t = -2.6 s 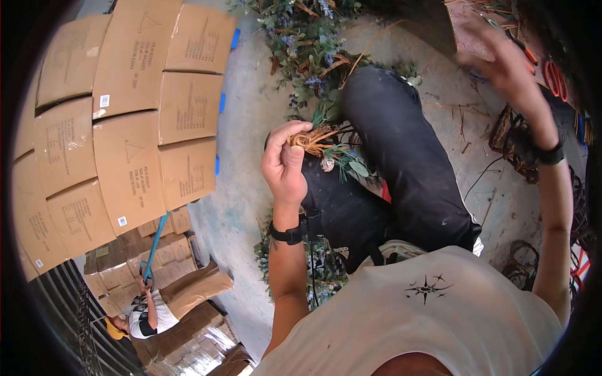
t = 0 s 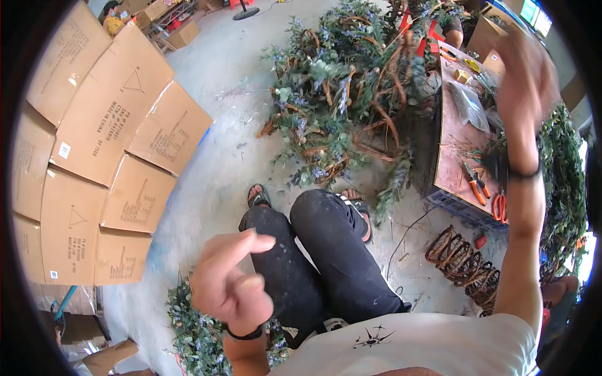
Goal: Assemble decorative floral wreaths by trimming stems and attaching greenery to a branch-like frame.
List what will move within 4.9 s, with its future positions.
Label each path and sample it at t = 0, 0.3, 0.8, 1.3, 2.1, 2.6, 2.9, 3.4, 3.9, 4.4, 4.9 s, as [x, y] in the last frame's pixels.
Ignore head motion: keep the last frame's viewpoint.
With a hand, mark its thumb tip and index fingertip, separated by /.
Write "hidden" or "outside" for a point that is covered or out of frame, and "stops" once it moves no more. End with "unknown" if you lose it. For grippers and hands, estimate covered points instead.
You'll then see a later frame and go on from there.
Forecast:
spiral vine cone frame: hidden hidden hidden hidden hidden hidden hidden [451, 252] [463, 290] outside outside
right hand: [498, 54]/[494, 38] [525, 182]/[525, 170] [542, 227]/[541, 216] unknown

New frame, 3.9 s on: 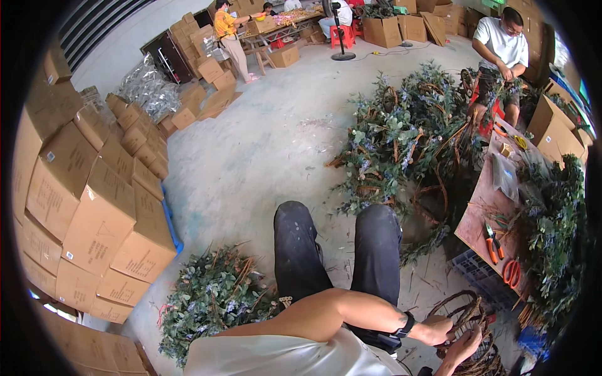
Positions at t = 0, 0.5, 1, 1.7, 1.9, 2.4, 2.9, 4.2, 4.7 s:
spiral vine cone frame: [461, 324] [425, 270] [241, 219] [304, 219] [291, 219] [320, 216] [319, 244] [326, 238] [326, 238]
leafy garland with pinecone: hidden hidden hidden hidden hidden [214, 303] [177, 284] [399, 123] [389, 155]
left hand: [453, 333]/[440, 332] [435, 271]/[411, 274] [227, 217]/[235, 230] [269, 236]/[277, 246] [287, 246]/[268, 233] [221, 310]/[207, 309] [165, 294]/[162, 290] [331, 177]/[330, 148] [316, 233]/[319, 218]
right hand: [470, 331]/[477, 325] [479, 335]/[487, 327] [488, 234]/[483, 230] [458, 200]/[462, 179] [407, 177]/[408, 154] [346, 213]/[352, 193] [348, 248]/[346, 227] [417, 85]/[418, 82] [399, 149]/[398, 132]

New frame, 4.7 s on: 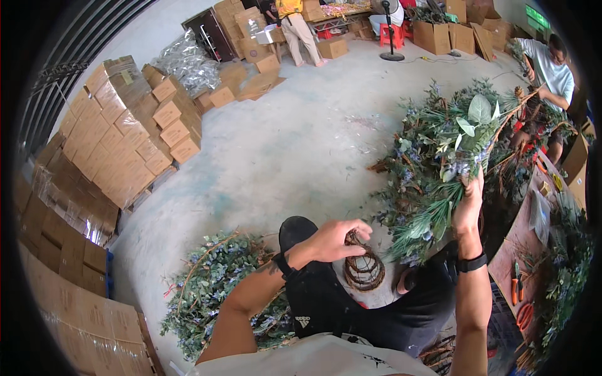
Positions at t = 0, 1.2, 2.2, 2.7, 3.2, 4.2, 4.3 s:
leafy garland with pinecone: [451, 179] [373, 250] [381, 244] [373, 263] [413, 180] [397, 228] [397, 229]
thin greenery stem: hidden hidden hidden hidden hidden [527, 284] [530, 296]
left hand: [363, 245]/[368, 230] [399, 170]/[408, 159] [402, 177]/[410, 170] [369, 168]/[369, 174] [379, 121]/[381, 120] [387, 206]/[390, 206] [386, 205]/[389, 206]
right hand: [463, 175]/[463, 155] [379, 275]/[373, 263] [384, 268]/[387, 257] [393, 285]/[392, 272] [516, 352]/[523, 340] [542, 185]/[541, 161] [538, 183]/[537, 159]

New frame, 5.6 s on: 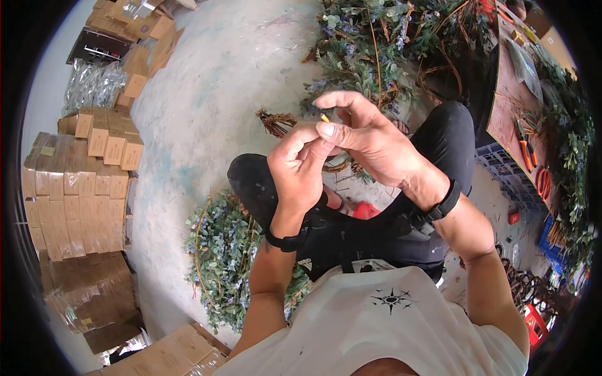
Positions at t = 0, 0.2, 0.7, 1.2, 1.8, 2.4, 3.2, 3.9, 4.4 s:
spiral vine cone frame: [287, 128] [287, 128] [287, 128] [287, 128] [287, 128] [287, 128] [287, 128] [340, 161] [336, 163]
leafy garland with pinecone: [353, 162] [353, 168] [327, 145] [327, 146] [340, 164] [341, 164] [360, 187] [336, 144] [332, 158]
thin greenery stem: [378, 80] [373, 79] [376, 87] [378, 87] [379, 109] [370, 120] [371, 131] [331, 134] [323, 146]
left hand: [326, 134]/[329, 130] [326, 141]/[328, 137] [305, 134]/[308, 127] [310, 131]/[306, 119] [320, 145]/[333, 133] [324, 148]/[331, 138] [313, 150]/[309, 136] [324, 132]/[314, 119] [326, 156]/[320, 121]
right hand: [328, 123]/[319, 105] [331, 136]/[317, 120] [339, 157]/[326, 137] [336, 160]/[334, 148] [346, 173]/[342, 181] [342, 174]/[336, 181] [352, 177]/[351, 179] [331, 148]/[336, 148] [331, 160]/[326, 151]

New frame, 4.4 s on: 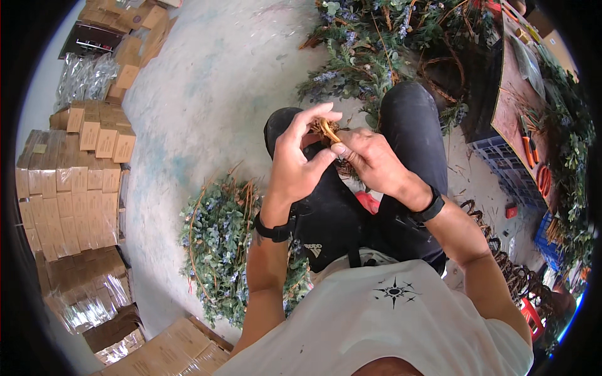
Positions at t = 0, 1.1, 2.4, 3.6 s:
spiral vine cone frame: [337, 150] [336, 148] hidden [339, 138]
leafy garland with pinecone: [339, 146] [337, 150] hidden [349, 136]
left hand: [332, 143]/[327, 106] [338, 138]/[329, 119] [336, 147]/[323, 128] [357, 145]/[332, 111]
right hand: [337, 148]/[332, 138] [350, 153]/[342, 140] [339, 163]/[326, 146] [538, 209]/[537, 200]

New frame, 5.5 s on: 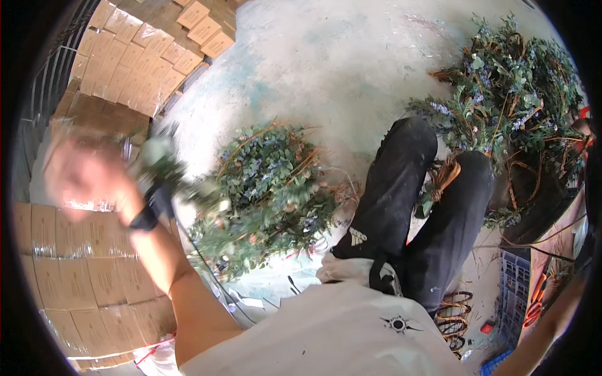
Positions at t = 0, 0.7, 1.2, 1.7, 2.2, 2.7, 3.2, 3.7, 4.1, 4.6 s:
thin greenery stem: hidden hidden [563, 220] [522, 130] [487, 151] [478, 149] [466, 151] [453, 171] [471, 155] [482, 95]
leafy garland with pine sprigs: [183, 183] [262, 161] [413, 40] [519, 192] [491, 191] [484, 182] [475, 179] [472, 169] [493, 168] [491, 123]
left hand: [76, 126]/[87, 122] [171, 60]/[177, 61] outside [515, 111]/[516, 113] [475, 117]/[473, 92] [461, 120]/[462, 111] [449, 119]/[456, 100] [431, 165]/[429, 167] [466, 168]/[456, 183] [464, 107]/[474, 122]

